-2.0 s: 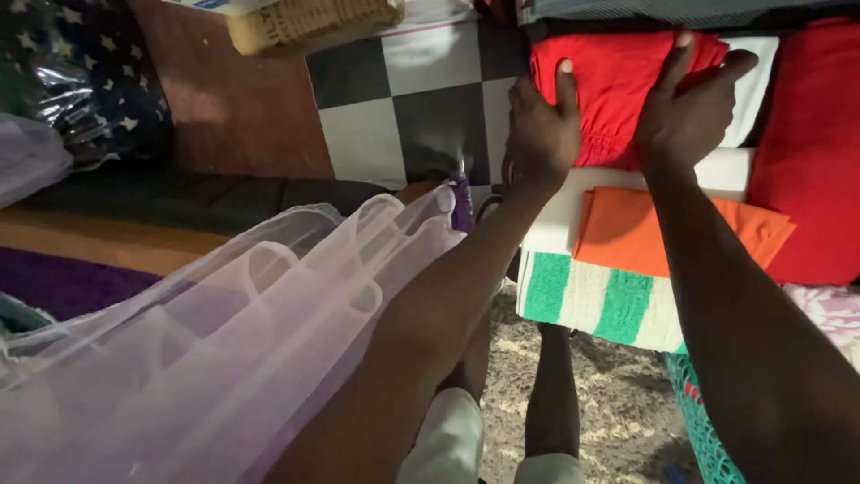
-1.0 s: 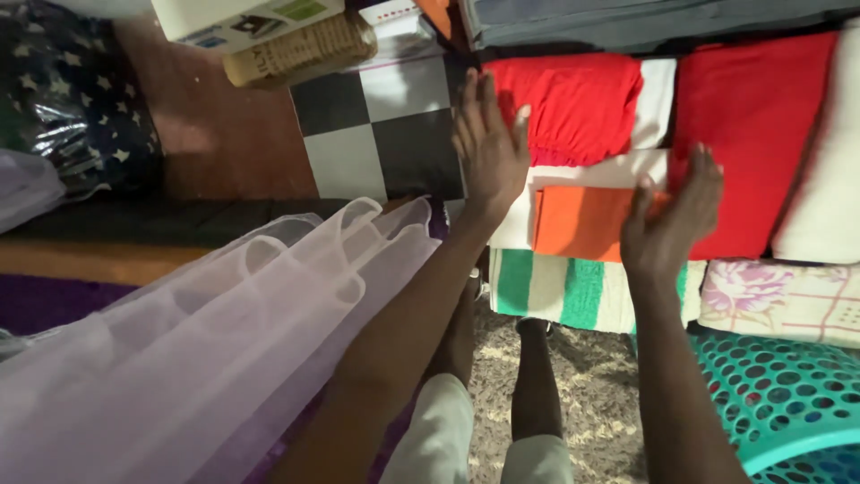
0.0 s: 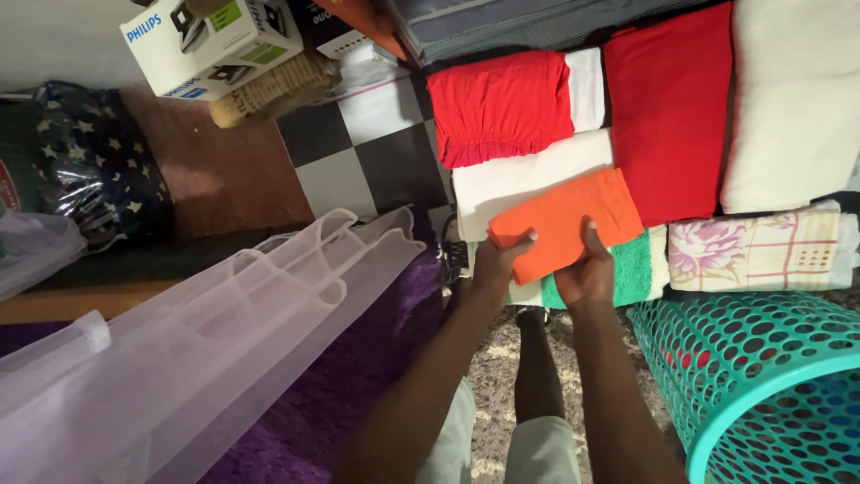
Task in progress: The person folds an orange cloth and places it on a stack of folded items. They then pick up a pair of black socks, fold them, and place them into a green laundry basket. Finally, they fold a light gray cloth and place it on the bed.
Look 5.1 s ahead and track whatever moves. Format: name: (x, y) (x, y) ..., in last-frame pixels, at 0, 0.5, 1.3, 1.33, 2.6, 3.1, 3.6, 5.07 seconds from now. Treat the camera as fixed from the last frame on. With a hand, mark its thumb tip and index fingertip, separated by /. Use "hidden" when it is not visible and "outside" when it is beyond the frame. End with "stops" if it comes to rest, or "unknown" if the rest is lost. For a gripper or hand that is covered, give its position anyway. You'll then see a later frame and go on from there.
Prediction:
orange cloth: (564, 223) (544, 193) (532, 214) (531, 214) (587, 194) (644, 49) (644, 65) outside
left hand: (532, 238)/(529, 227) (560, 245)/(549, 216) (513, 267)/(533, 231) (510, 266)/(527, 229) (563, 169)/(543, 158) (627, 24)/(624, 5) (627, 44)/(615, 12) (535, 103)/(501, 56)
right hand: (594, 224)/(582, 212) (594, 222)/(574, 214) (550, 256)/(538, 232) (548, 253)/(538, 229) (586, 209)/(578, 198) (636, 78)/(616, 83) (634, 101)/(636, 115) (563, 131)/(571, 84)

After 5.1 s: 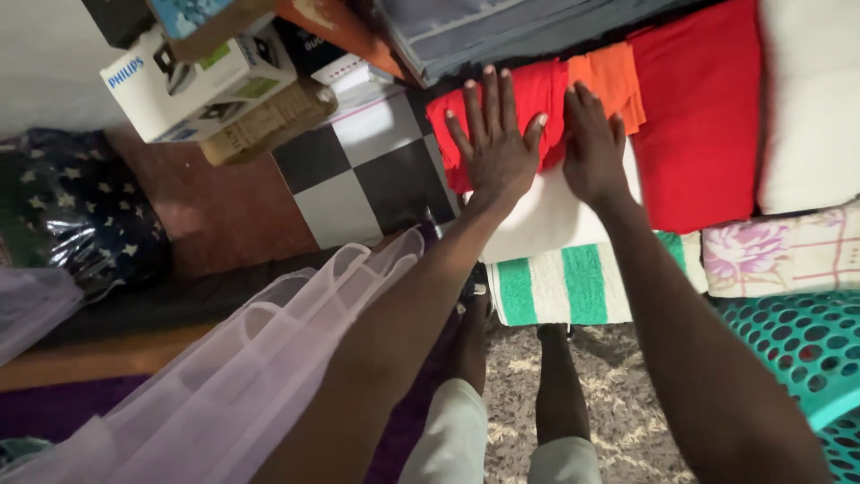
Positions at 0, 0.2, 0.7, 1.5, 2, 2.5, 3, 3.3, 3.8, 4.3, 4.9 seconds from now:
left hand: (541, 116)/(500, 73) (536, 145)/(490, 106) outside/(342, 462) outside outside outside outside outside outside outside outside
right hand: (575, 141)/(577, 92) (620, 168)/(628, 135) outside outside outside outside outside outside outside outside outside

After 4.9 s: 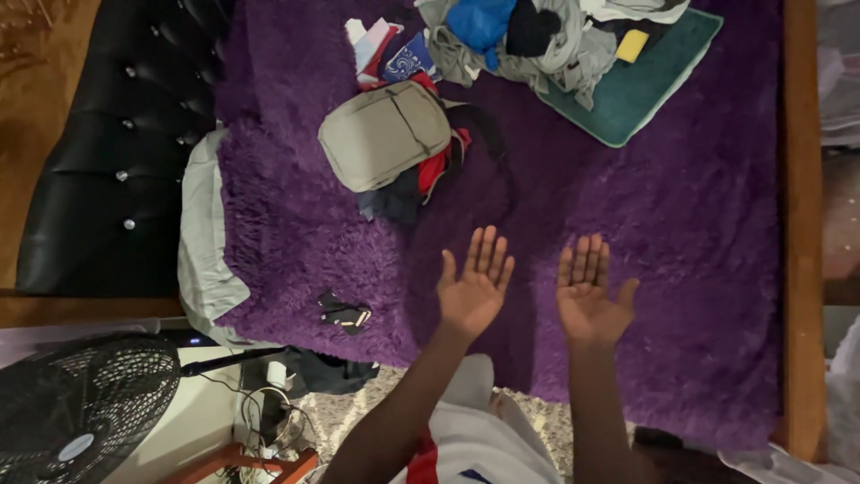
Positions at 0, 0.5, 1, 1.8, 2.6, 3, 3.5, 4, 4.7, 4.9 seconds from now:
light gray cloth: (554, 54) (554, 54) (554, 54) outside outside (597, 1) (614, 53) (520, 170) (62, 275) (311, 341)
left hand: (443, 249)/(479, 229) (516, 149)/(552, 136) (557, 109)/(560, 94) (579, 139)/(583, 144) (614, 145)/(621, 161) (544, 154)/(587, 154) (604, 166)/(614, 170) (568, 322)/(557, 306) (372, 118)/(381, 121) (468, 241)/(481, 236)
right hand: (637, 279)/(603, 243) (659, 197)/(629, 161) (645, 115)/(614, 103) (604, 119)/(580, 121) (635, 176)/(627, 177) (633, 184)/(632, 181) (637, 301)/(631, 299) (590, 307)/(592, 309) (728, 475)/(730, 414) (644, 405)/(640, 368)

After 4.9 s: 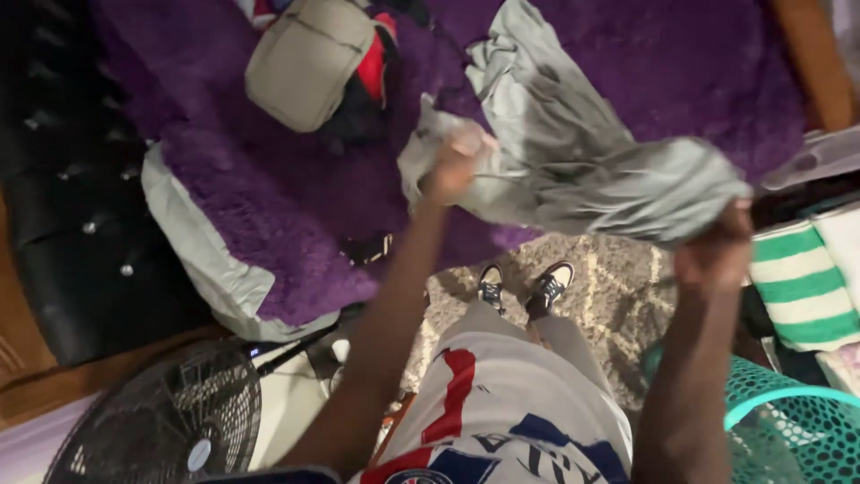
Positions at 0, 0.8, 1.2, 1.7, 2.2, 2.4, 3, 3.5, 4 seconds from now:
light gray cloth: (578, 161) (552, 142) (537, 150) (534, 153) (527, 149) (528, 138) (561, 149) (537, 161) (554, 154)
left hand: (492, 151)/(500, 142) (474, 104)/(493, 103) (528, 127)/(545, 127) (528, 108)/(531, 119) (570, 158)/(565, 139) (556, 164)/(525, 142) (360, 23)/(372, 28) (534, 109)/(516, 121) (476, 213)/(488, 205)
right hand: (736, 200)/(715, 173) (849, 204)/(836, 193) (695, 190)/(722, 176) (656, 192)/(651, 189) (631, 161)/(621, 155) (616, 153)/(608, 141) outside/(854, 178) (658, 164)/(650, 147) (568, 189)/(532, 185)

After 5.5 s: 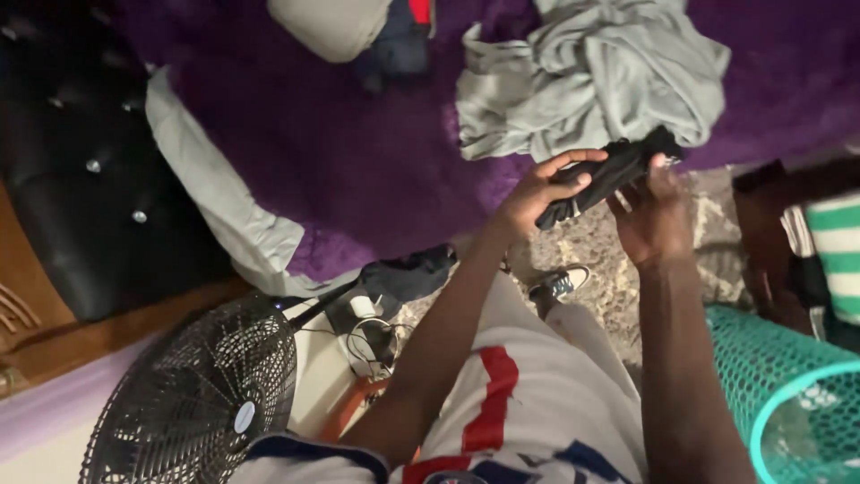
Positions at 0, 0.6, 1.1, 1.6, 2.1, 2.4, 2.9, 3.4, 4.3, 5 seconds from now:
black sock with striped cuff: (580, 192) (664, 220) (704, 180) (691, 218) (668, 144) (633, 82) (571, 65) stops
black sock with striped cuff: (626, 161) outside outside outside outside outside (857, 187) outside outside outside
left hand: (589, 177)/(603, 156) (685, 178)/(731, 180) (750, 203)/(745, 204) (771, 187)/(764, 190) (715, 180)/(726, 163) (699, 144)/(718, 103) (742, 170)/(744, 159) (763, 185)/(778, 171) (807, 226)/(812, 212) (812, 237)/(800, 227)
right hand: (664, 161)/(640, 152) (817, 232)/(810, 220) (766, 237)/(770, 227) (771, 225)/(788, 223) (771, 228)/(757, 211) (728, 173)/(731, 183) (759, 199)/(757, 186) (813, 224)/(809, 207) (796, 254)/(781, 228) (830, 261)/(809, 245)

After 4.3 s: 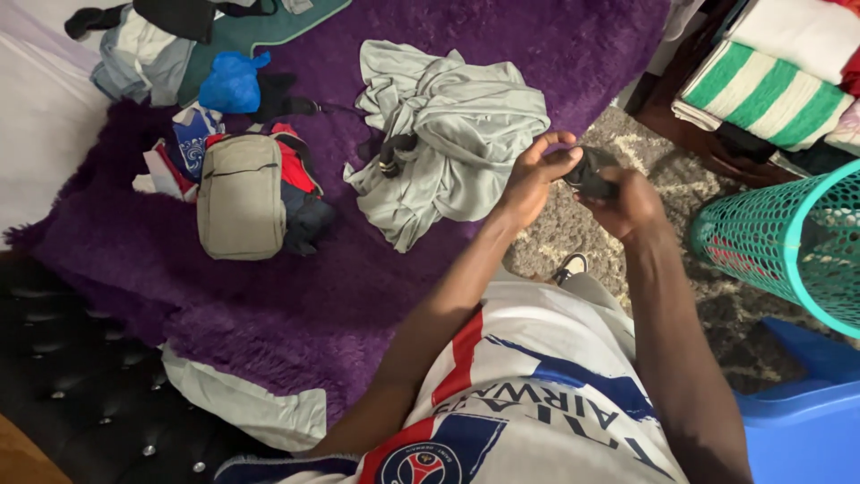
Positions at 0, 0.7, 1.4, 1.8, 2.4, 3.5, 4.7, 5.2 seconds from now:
black sock with striped cuff: (395, 151) (395, 151) (395, 151) (395, 151) (395, 151) (395, 151) (435, 115) (487, 114)
black sock with striped cuff: (591, 173) (606, 177) (494, 134) (557, 154) (559, 160) (480, 146) (455, 103) (455, 103)
left hand: (577, 156)/(575, 143) (587, 160)/(582, 154) (475, 122)/(490, 113) (533, 125)/(547, 132) (484, 145)/(488, 141) (440, 145)/(443, 141) (432, 115)/(426, 98) (490, 140)/(491, 120)
right hand: (604, 168)/(588, 153) (613, 165)/(600, 159) (660, 181)/(663, 186) (560, 181)/(571, 132) (605, 155)/(607, 153) (517, 135)/(522, 132) (471, 115)/(471, 115) (498, 120)/(496, 111)

